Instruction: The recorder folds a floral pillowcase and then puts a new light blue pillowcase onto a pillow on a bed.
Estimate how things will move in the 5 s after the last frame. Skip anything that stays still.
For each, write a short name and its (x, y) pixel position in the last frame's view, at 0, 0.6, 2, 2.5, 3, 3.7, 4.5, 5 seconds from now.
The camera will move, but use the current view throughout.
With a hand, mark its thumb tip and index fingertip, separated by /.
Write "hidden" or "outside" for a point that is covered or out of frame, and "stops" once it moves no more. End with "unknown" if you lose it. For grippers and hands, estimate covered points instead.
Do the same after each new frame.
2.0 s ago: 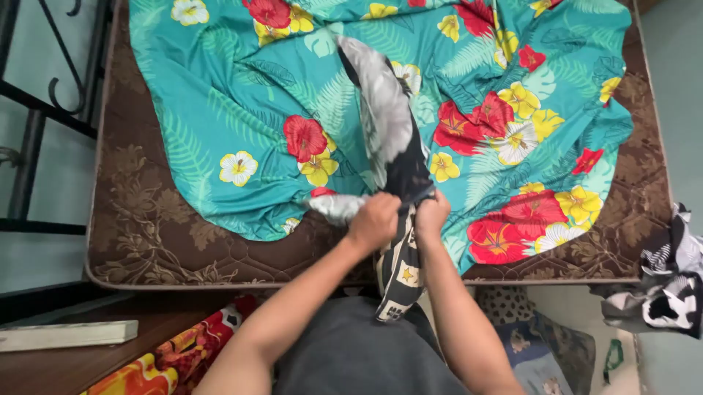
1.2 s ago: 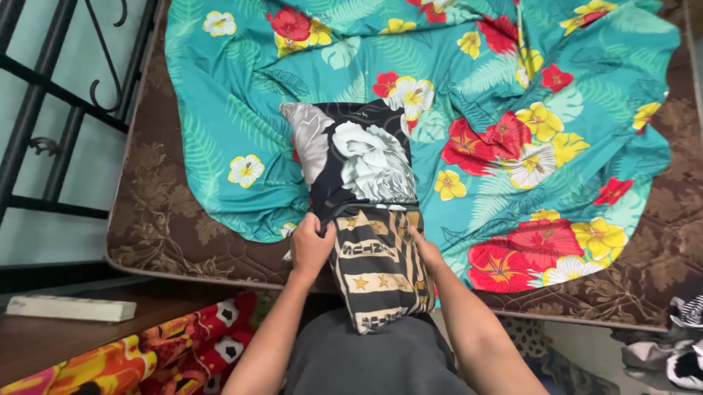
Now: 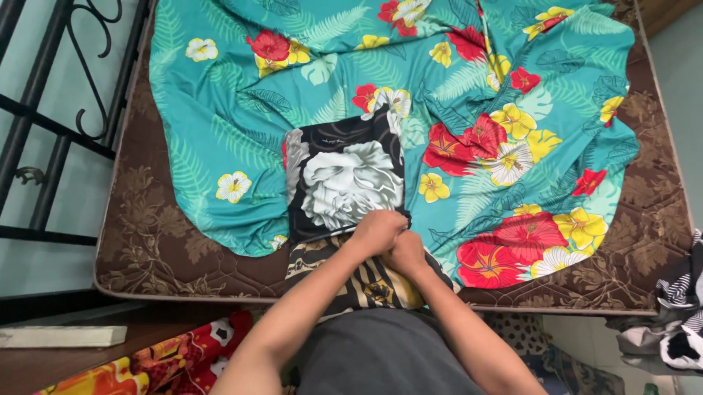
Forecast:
black floral pillowcase: (345, 176) (348, 178) (391, 180) (390, 177) (388, 171) (385, 154) (383, 138) (354, 149)
black and tan striped pillow: (362, 280) (362, 272) (370, 269) (381, 283) (388, 270) (378, 256) (379, 253) (405, 220)
left hand: (399, 230)/(403, 228) (391, 216)/(393, 201) (320, 222)/(322, 215) (371, 216)/(362, 217) (334, 223)/(334, 217) (324, 253)/(311, 243) (348, 193)/(342, 188) (320, 162)/(316, 144)
right hand: (381, 244)/(387, 245) (389, 241)/(401, 242) (455, 241)/(453, 246) (353, 276)/(363, 240) (360, 245)/(376, 254) (357, 202)/(370, 218) (373, 206)/(382, 208) (497, 154)/(491, 174)

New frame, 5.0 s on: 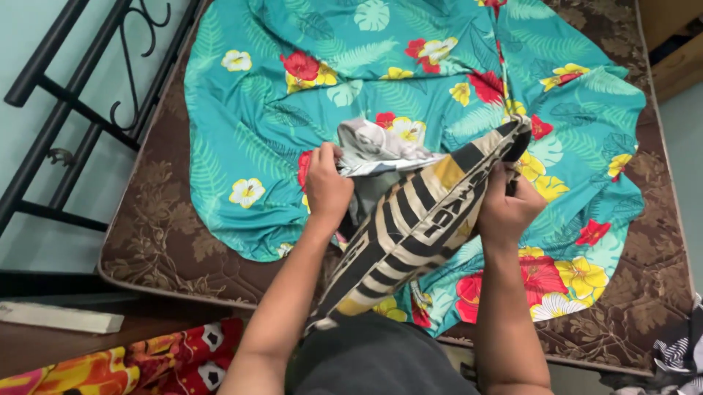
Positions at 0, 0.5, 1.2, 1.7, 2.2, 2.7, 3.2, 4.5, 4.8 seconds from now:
black floral pillowcase: (371, 159) (398, 139) (446, 169) (406, 157) (427, 133) (448, 177) (450, 158) (371, 154) (328, 176)
black and tan striped pillow: (415, 225) (391, 240) (366, 217) (383, 212) (394, 204) (415, 243) (459, 209) (423, 159) (365, 154)
left hand: (340, 170)/(338, 153) (412, 157)/(409, 141) (405, 174)/(393, 152) (394, 167)/(397, 146) (375, 166)/(383, 149) (405, 214)/(405, 193) (394, 198)/(403, 176) (373, 216)/(371, 219) (373, 216)/(365, 219)
right hand: (499, 165)/(494, 183) (427, 208)/(443, 178) (402, 188)/(408, 177) (423, 162)/(427, 165) (477, 149)/(481, 159) (486, 203)/(484, 191) (406, 243)/(422, 227) (386, 203)/(438, 172) (363, 201)/(378, 163)

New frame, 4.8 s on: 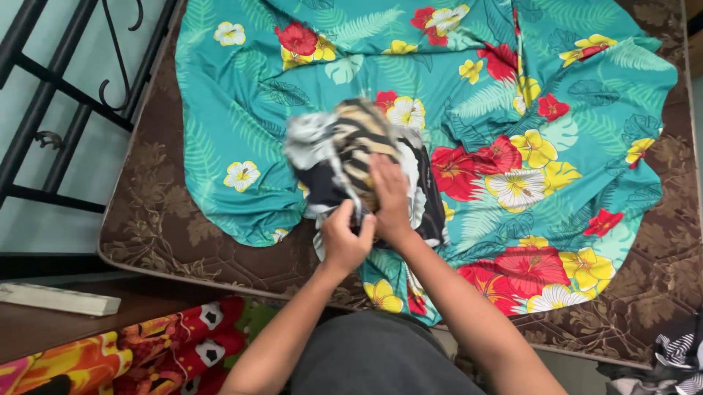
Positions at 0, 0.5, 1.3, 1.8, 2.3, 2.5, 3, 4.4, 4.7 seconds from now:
black floral pillowcase: (324, 170) (390, 196) (376, 209) (368, 205) (347, 193) (343, 187) (341, 183) (346, 200) (346, 209)
black and tan striped pillow: (365, 148) (304, 211) (326, 218) (306, 208) (290, 193) (275, 177) hidden hidden hidden
left hand: (370, 214)/(361, 217) (311, 254)/(311, 254) (319, 254)/(319, 263) (319, 219)/(310, 229) (285, 190)/(271, 193) (278, 189)/(271, 193) (287, 181)/(285, 185) (277, 184)/(281, 178) (293, 185)/(292, 184)
right hand: (361, 197)/(378, 158) (313, 255)/(300, 221) (341, 261)/(337, 257) (343, 251)/(348, 250) (309, 207)/(311, 193) (289, 199)/(281, 175) (290, 216)/(294, 209) (357, 258)/(362, 263) (363, 256)/(366, 265)

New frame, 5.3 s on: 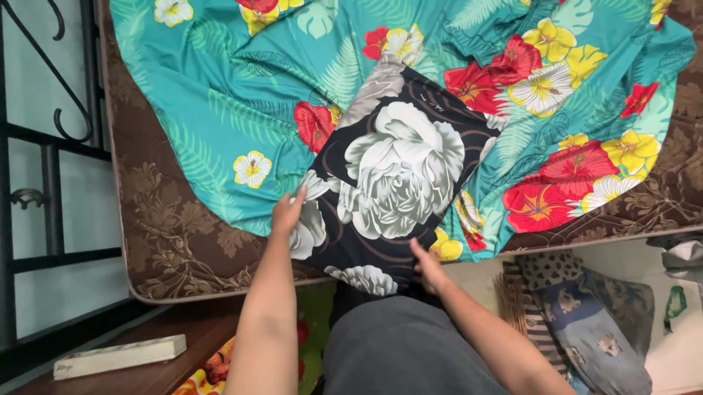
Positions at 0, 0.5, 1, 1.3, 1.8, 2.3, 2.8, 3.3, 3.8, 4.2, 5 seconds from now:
black floral pillowcase: (390, 181) (417, 188) (433, 169) (429, 172) (445, 172) (450, 190) (449, 195) (449, 198) (440, 182) (430, 178) (598, 208)
left hand: (304, 189)/(292, 194) (338, 184)/(334, 195) (406, 261)/(389, 239) (417, 269)/(407, 232) (397, 261)/(367, 256) (456, 255)/(447, 231) (449, 259)/(440, 250) (470, 254)/(463, 248) (382, 220)/(372, 217) (377, 259)/(357, 270) (421, 251)/(425, 256)
right hand: (412, 241)/(411, 250) (479, 229)/(482, 230) (456, 243)/(468, 221) (433, 264)/(440, 227) (465, 251)/(493, 224) (457, 258)/(456, 230) (490, 255)/(495, 245) (490, 255)/(493, 247) (488, 218)/(500, 211) (485, 262)/(481, 256) (527, 288)/(556, 286)

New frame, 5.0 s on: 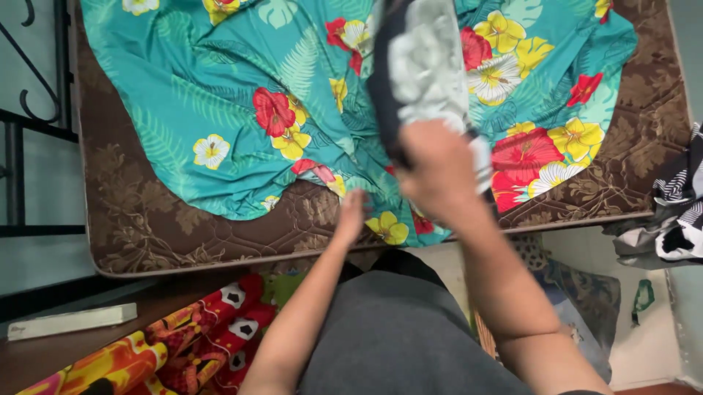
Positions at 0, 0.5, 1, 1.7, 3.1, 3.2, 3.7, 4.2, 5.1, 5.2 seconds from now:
black floral pillowcase: (426, 82) (405, 132) (416, 129) (436, 130) (472, 120) (464, 136) (436, 131) (436, 126) (490, 118) (484, 111)
left hand: (359, 190)/(366, 197) (345, 205)/(342, 208) (381, 212)/(358, 212) (394, 175)/(379, 183) (412, 166)/(391, 175) (416, 195)/(394, 212) (432, 216)/(408, 226) (428, 219)/(417, 220) (336, 142)/(351, 148) (330, 154)/(338, 151)
right hand: (390, 163)/(403, 152) (382, 228)/(388, 216) (458, 212)/(473, 205) (497, 176)/(516, 171) (583, 100)/(584, 114) (569, 126)/(581, 121) (465, 202)/(463, 211) (470, 187)/(468, 197) (538, 157)/(542, 133) (554, 164)/(560, 129)

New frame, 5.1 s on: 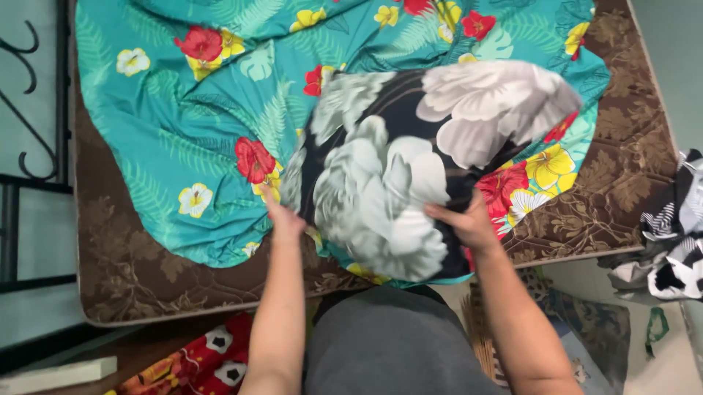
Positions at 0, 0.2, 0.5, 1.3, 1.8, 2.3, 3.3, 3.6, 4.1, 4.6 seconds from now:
black floral pillowcase: (401, 165) (395, 158) (353, 175) (346, 174) (346, 174) (346, 174) (359, 184) (361, 189) (353, 172) (344, 233)
left hand: (267, 187)/(290, 189) (264, 198)/(277, 193) (292, 239)/(273, 256) (336, 201)/(318, 176) (333, 162)/(312, 140) (332, 155)/(309, 132) (276, 239)/(264, 248) (279, 256)/(270, 273) (290, 217)/(295, 220) (201, 175)/(223, 176)
right hand: (430, 208)/(434, 184) (446, 215)/(450, 180) (444, 188)/(460, 174) (350, 200)/(355, 171) (348, 166)/(358, 134) (344, 156)/(353, 122) (447, 211)/(468, 211) (444, 221)/(436, 229) (420, 190)/(420, 186) (497, 117)/(495, 121)

